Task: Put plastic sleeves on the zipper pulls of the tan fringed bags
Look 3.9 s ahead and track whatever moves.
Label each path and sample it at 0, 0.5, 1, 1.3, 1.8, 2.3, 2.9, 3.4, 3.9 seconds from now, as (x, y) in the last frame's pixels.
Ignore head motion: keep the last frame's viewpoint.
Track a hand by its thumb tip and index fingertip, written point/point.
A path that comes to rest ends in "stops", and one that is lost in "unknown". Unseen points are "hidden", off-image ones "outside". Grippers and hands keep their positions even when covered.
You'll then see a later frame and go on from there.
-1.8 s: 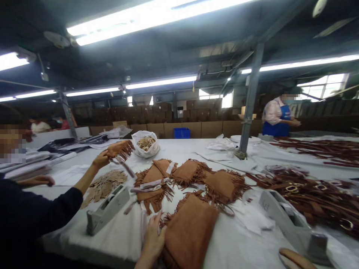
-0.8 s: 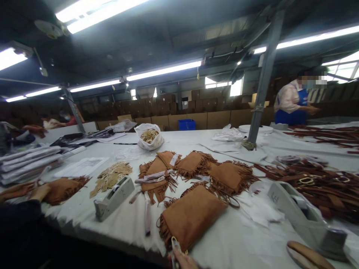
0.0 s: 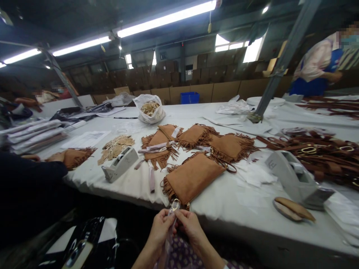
long translucent strap sleeve: (168, 235) (170, 239) (168, 242) (170, 232) (173, 235) (170, 242) (169, 251) (171, 250) (179, 228)
left hand: (176, 213)/(174, 216) (177, 234)/(178, 231) (176, 225)/(177, 232) (178, 227)/(175, 227) (179, 217)/(177, 221) (182, 213)/(181, 215) (178, 225)/(176, 230) (179, 225)/(178, 227) (180, 233)/(185, 226)
right hand: (175, 208)/(172, 216) (183, 218)/(174, 209) (182, 221)/(176, 219) (181, 220)/(175, 216) (183, 217)/(173, 207) (181, 216)/(183, 229) (183, 210)/(181, 222) (177, 225)/(177, 229) (181, 211)/(180, 226)

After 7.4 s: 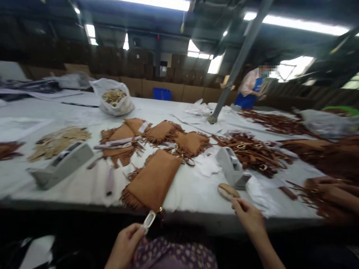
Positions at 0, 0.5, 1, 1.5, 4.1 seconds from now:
long translucent strap sleeve: (146, 226) (145, 227) (146, 230) (144, 235) (152, 254)
left hand: (147, 226)/(145, 240) (143, 230)/(148, 234) (147, 234)/(149, 238) unknown
right hand: (229, 201)/(227, 204) (144, 227)/(145, 239) (144, 228)/(147, 239) (143, 226)/(146, 242) (169, 205)/(163, 212)

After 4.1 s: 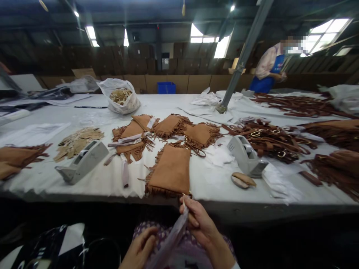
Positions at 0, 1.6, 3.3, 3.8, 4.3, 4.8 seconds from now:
tan fringed suede bag: (171, 170) (212, 141) (212, 141) (212, 141) (168, 174) (166, 171)

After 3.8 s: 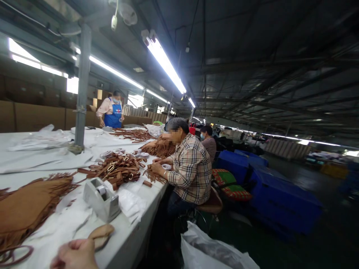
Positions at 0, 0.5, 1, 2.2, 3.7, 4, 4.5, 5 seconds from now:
tan fringed suede bag: (27, 208) hidden hidden outside outside outside hidden hidden

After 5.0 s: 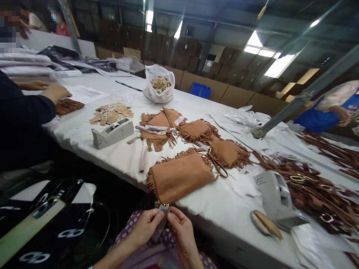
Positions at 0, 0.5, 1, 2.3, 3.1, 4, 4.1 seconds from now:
long translucent strap sleeve: (159, 224) (161, 222) (158, 228) (156, 203) stops
small translucent zipper-pull sleeve: hidden hidden hidden (156, 214) (161, 211) (154, 216) (153, 222)
left hand: (165, 211)/(165, 222) (165, 212)/(164, 223) (165, 208)/(166, 212) (159, 212)/(162, 223) (158, 221)/(167, 224) (138, 230)/(147, 222) (144, 211)/(149, 207)
right hand: (169, 213)/(169, 207) (172, 212)/(166, 207) (168, 209)/(165, 210) (164, 207)/(165, 213) (160, 209)/(163, 212) (164, 202)/(165, 213) (164, 202)/(166, 213)

